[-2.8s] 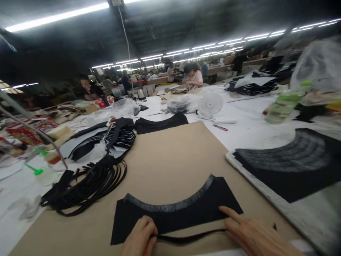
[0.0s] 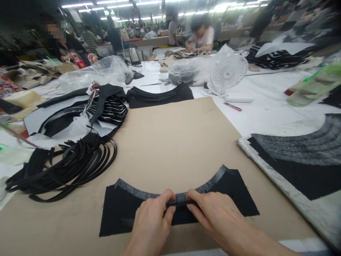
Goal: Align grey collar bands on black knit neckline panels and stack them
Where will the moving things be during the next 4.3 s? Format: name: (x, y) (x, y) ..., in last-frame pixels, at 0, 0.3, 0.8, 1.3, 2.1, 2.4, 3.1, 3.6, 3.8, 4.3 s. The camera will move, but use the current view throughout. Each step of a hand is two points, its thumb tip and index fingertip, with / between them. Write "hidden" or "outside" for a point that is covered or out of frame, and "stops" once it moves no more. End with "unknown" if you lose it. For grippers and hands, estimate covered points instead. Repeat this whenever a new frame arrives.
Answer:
narrow black collar band: (181, 204) (182, 220) (182, 222) (181, 222) (181, 224) (181, 222) (177, 230) (177, 235) stops
left hand: (169, 207)/(174, 203) (169, 216)/(178, 202) (169, 221)/(176, 200) (168, 222)/(173, 199) (167, 225)/(173, 198) (166, 221)/(169, 197) (158, 216)/(161, 199) (157, 219)/(159, 198) (157, 220)/(159, 198) (155, 216)/(157, 199)
right hand: (193, 203)/(190, 205) (199, 219)/(186, 203) (199, 220)/(185, 200) (198, 221)/(185, 201) (200, 222)/(189, 200) (200, 222)/(188, 200) (204, 226)/(188, 200) stops

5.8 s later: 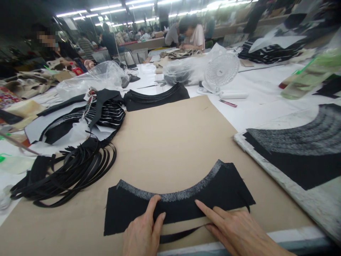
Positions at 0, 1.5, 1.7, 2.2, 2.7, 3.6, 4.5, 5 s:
narrow black collar band: (182, 235) (179, 231) (177, 227) (183, 220) (183, 220) (198, 227) (217, 229) (212, 239)
left hand: (157, 213)/(157, 199) (157, 214)/(159, 200) (158, 207)/(156, 198) (160, 213)/(173, 194) (158, 215)/(172, 194) (162, 207)/(165, 188) (121, 218)/(117, 205) (126, 222)/(128, 209)
right hand: (212, 221)/(197, 202) (207, 217)/(182, 193) (208, 217)/(183, 195) (211, 214)/(183, 195) (212, 219)/(183, 193) (231, 220)/(202, 195) (240, 215)/(226, 187) unknown

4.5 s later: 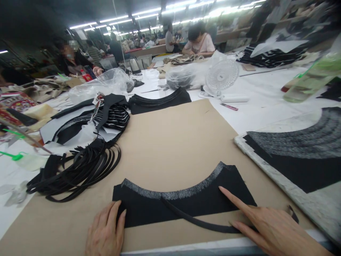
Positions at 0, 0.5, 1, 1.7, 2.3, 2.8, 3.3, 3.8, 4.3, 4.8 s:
narrow black collar band: (216, 228) (209, 236) (199, 248) (178, 202) (176, 198) (176, 198) (175, 198) (175, 197) (175, 196) (177, 194)
left hand: (124, 214)/(120, 202) (129, 216)/(131, 204) unknown

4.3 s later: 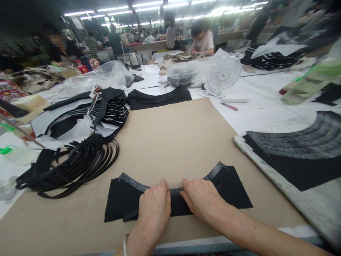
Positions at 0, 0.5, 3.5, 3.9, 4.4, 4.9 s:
narrow black collar band: (176, 193) (178, 192) (189, 190) (178, 192) (178, 194) (170, 194)
left hand: (165, 190)/(166, 194) (173, 200)/(182, 196) unknown
right hand: (185, 191)/(187, 192) (187, 191)/(186, 192) (227, 169)/(229, 174) (225, 169)/(226, 173) (202, 198)/(193, 191) (172, 205)/(158, 201)

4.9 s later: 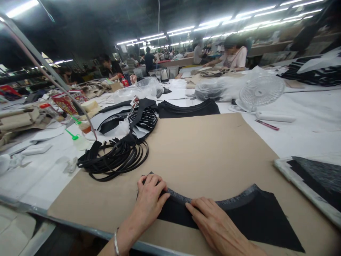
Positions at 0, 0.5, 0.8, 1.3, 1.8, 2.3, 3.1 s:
left hand: (166, 193)/(167, 193) (163, 190)/(163, 190) (161, 187)/(162, 189) (160, 187)/(162, 185) (164, 188)/(159, 188) (163, 187)/(157, 188) (157, 185)/(155, 187)

